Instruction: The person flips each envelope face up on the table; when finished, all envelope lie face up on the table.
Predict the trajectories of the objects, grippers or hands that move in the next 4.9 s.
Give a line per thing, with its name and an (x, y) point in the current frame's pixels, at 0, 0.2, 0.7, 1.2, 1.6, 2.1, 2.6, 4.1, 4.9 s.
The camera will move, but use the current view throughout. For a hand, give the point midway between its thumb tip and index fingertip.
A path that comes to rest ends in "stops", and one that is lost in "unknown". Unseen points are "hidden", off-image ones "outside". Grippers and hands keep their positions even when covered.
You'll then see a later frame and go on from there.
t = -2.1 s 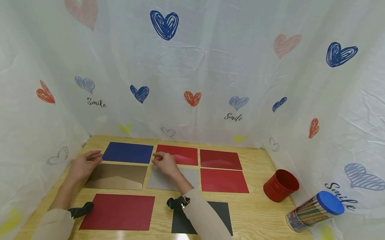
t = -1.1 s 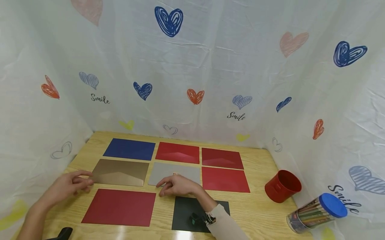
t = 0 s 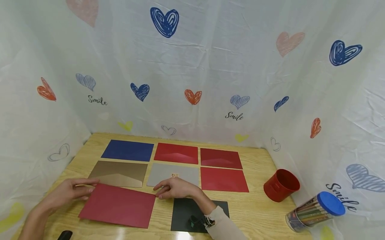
dark red envelope: (119, 205) (118, 205) (118, 204) (118, 203) (119, 201) (121, 199) (124, 198) (130, 178) (130, 193)
left hand: (90, 188) (90, 188) (90, 187) (91, 187) (91, 186) (92, 185) (93, 186) (92, 189) (93, 199)
right hand: (153, 197) (153, 197) (153, 198) (155, 201) (155, 204) (153, 204) (153, 205) (156, 179) (157, 188)

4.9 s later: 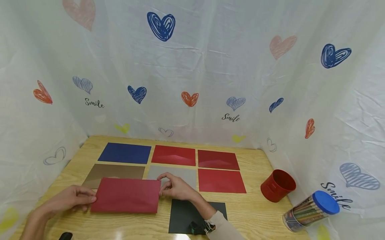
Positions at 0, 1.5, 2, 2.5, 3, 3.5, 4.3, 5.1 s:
dark red envelope: (127, 195) (125, 212) (127, 209) stops
left hand: (90, 202) (93, 202) (96, 199) (97, 199) (108, 191) (145, 188) (174, 202) (173, 202)
right hand: (155, 190) (152, 202) (152, 201) (152, 201) (160, 191) (195, 188) (213, 204) (213, 207)

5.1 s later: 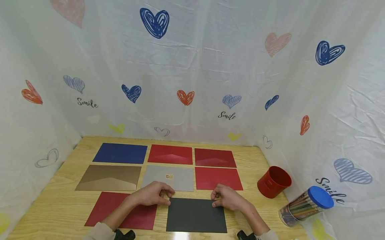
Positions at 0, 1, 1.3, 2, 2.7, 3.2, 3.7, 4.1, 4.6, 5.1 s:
dark green envelope: (196, 215) (196, 215) (196, 215) (194, 213) (191, 210) (191, 208) (190, 207) (190, 206) (187, 182) (188, 194)
left hand: (170, 202) (169, 209) (169, 210) (170, 206) (166, 199) (165, 196) (163, 194) (161, 189) (159, 182) (164, 185)
right hand: (210, 205) (213, 208) (213, 209) (210, 206) (212, 203) (211, 205) (211, 206) (211, 203) (214, 187) (213, 189)

